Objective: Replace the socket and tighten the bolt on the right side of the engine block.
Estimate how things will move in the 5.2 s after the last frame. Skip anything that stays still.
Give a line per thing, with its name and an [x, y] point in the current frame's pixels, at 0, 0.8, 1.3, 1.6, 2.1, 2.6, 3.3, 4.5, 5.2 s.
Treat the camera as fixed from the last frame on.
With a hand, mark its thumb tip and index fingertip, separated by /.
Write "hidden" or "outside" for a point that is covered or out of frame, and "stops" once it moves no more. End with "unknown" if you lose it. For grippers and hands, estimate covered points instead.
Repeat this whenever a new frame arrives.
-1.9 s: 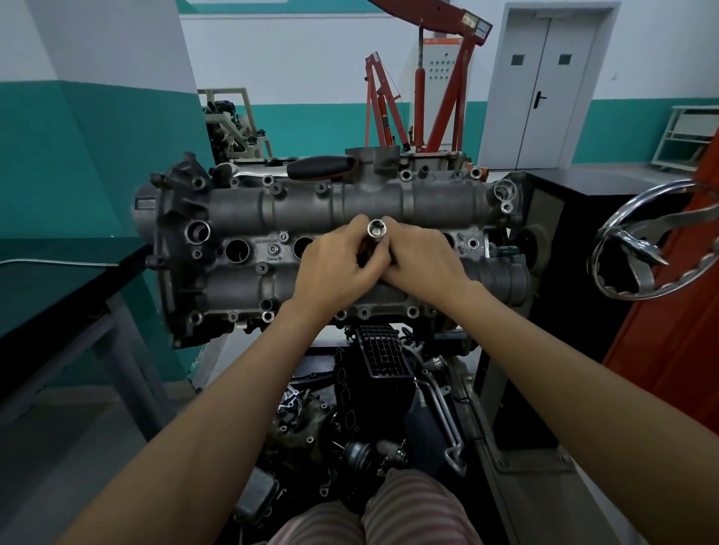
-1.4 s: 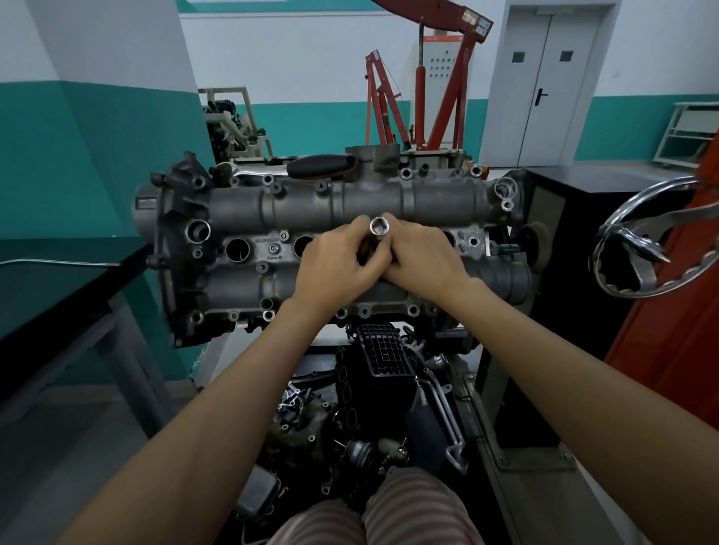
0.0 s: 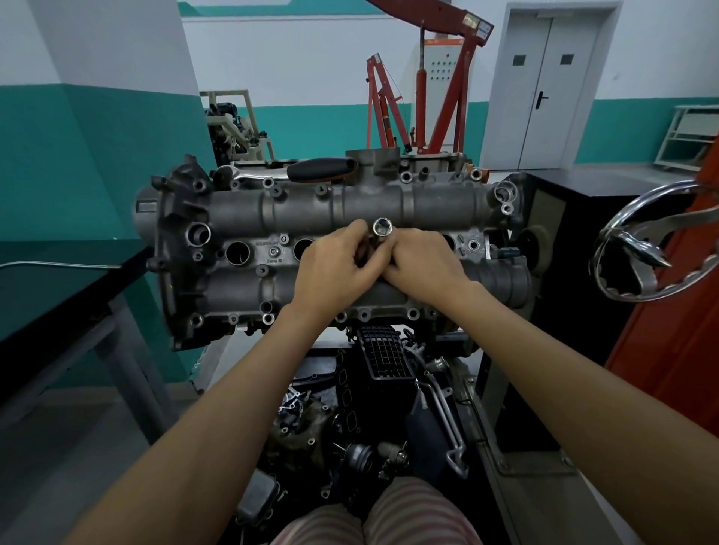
left hand: [389, 234]/[363, 256] [385, 235]/[368, 259] [388, 235]/[370, 259] [383, 239]/[366, 256] [383, 234]/[366, 258] [379, 242]/[368, 238] [362, 224]/[379, 209] [378, 229]/[394, 210] [359, 236]/[370, 218]
right hand: [369, 248]/[378, 242] [368, 247]/[382, 253] [370, 249]/[380, 256] [370, 251]/[386, 245] [367, 251]/[383, 247] [369, 250]/[385, 242] [395, 210]/[369, 197] [368, 268]/[366, 244] [401, 231]/[388, 218]

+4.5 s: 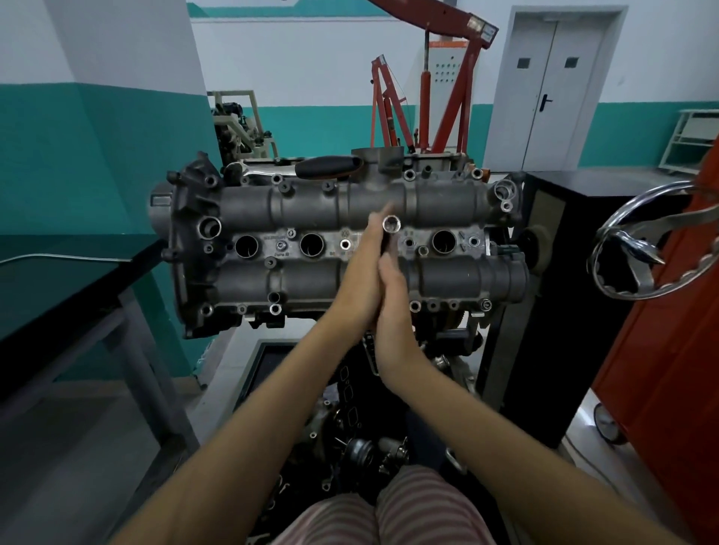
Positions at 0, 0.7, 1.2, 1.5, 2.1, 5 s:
chrome socket extension bar: [391, 227] [378, 236] [377, 235] [379, 213] [381, 232] [378, 233]
left hand: [382, 223]/[397, 206] [364, 230]/[375, 214] [340, 216]/[358, 198] [371, 231]/[398, 218] [354, 250]/[375, 228] [376, 223]/[376, 216]
right hand: [372, 260]/[370, 238] [404, 226]/[391, 214] [403, 229]/[390, 214] [377, 247]/[363, 236] [413, 187]/[392, 176] [419, 211]/[395, 198]

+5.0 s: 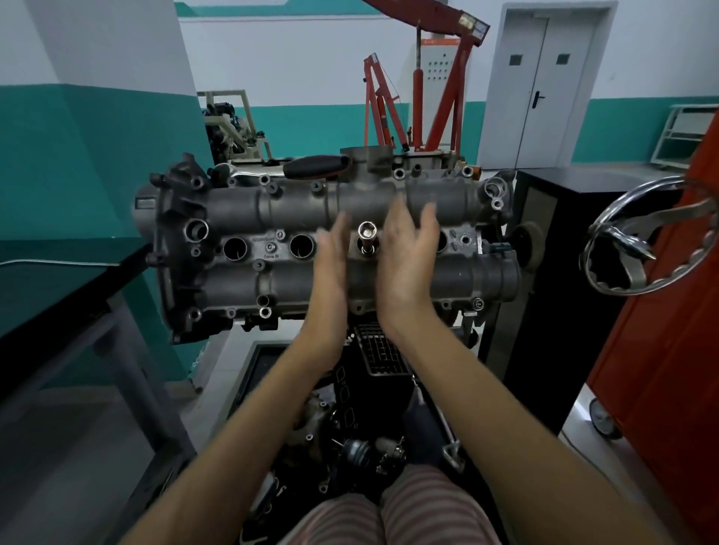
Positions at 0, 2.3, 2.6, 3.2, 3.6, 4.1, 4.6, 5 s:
left hand: [364, 223]/[365, 216] [340, 191]/[356, 182] [357, 263]/[361, 233] [384, 231]/[358, 234] [383, 233]/[367, 238] [379, 231]/[355, 243] [383, 230]/[361, 246] [385, 227]/[360, 246]
right hand: [408, 210]/[385, 198] [390, 237]/[374, 221] [421, 184]/[391, 177] [372, 237]/[388, 248] [369, 240]/[385, 249] [357, 244]/[376, 248] [366, 241]/[369, 242] [360, 244]/[371, 249]

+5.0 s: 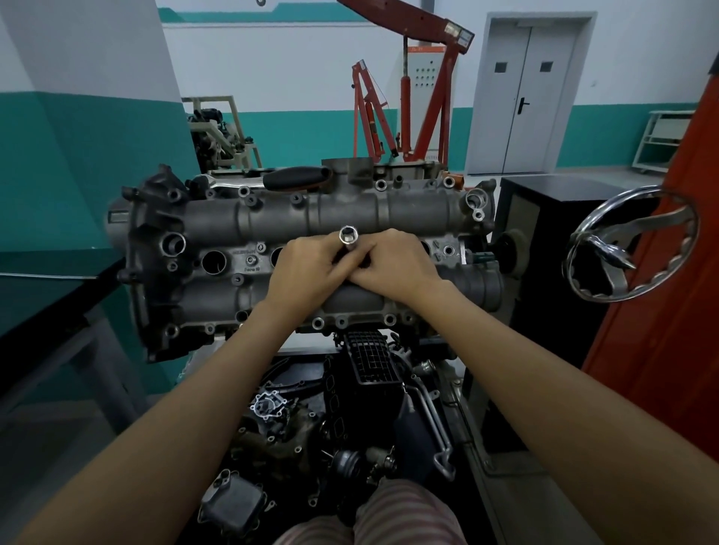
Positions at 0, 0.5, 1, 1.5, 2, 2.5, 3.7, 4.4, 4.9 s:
left hand: [366, 239]/[342, 258] [366, 241]/[342, 257] [362, 240]/[339, 260] [363, 239]/[344, 252] [359, 247]/[350, 246] [361, 243]/[342, 255] stops
right hand: [342, 256]/[354, 260] [341, 257]/[352, 259] [340, 256]/[355, 253] [344, 256]/[354, 250] [351, 254]/[356, 240] [346, 253]/[356, 248] [349, 254]/[356, 254] [346, 253]/[355, 239] [348, 250]/[355, 243]

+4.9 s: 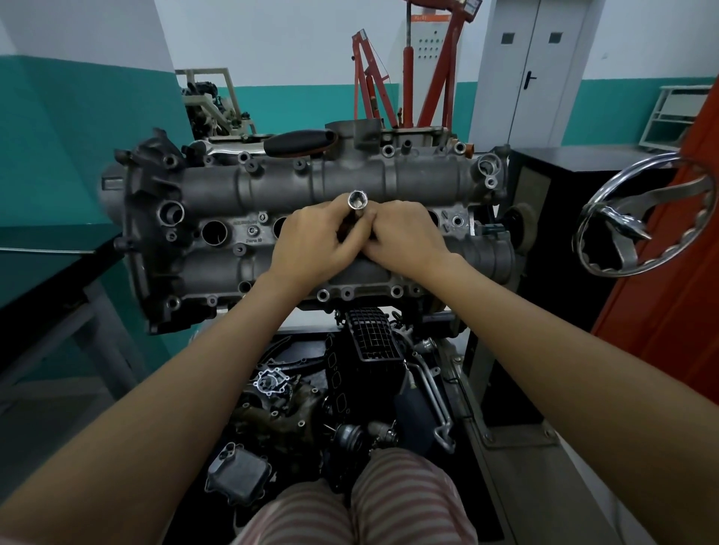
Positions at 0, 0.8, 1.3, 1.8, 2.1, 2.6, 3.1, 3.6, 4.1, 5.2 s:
right hand: [353, 220]/[360, 213] [347, 225]/[359, 222] [344, 224]/[362, 225] [345, 226]/[364, 230] [354, 223]/[362, 208] [350, 225]/[363, 213] [350, 226]/[361, 209] stops

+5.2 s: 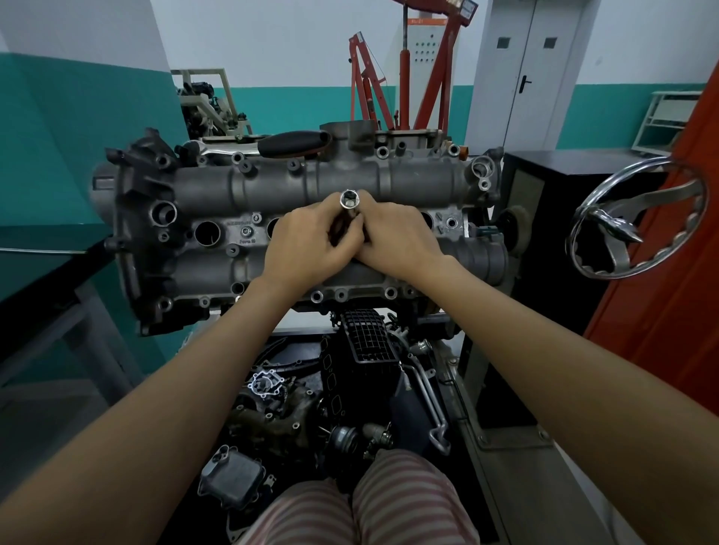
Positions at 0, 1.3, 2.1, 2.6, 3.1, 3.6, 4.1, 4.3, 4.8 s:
right hand: [345, 226]/[356, 207] [347, 227]/[354, 206] [339, 229]/[352, 226] [346, 227]/[355, 207] [343, 227]/[356, 214] [341, 226]/[351, 214] [339, 227]/[358, 230] stops

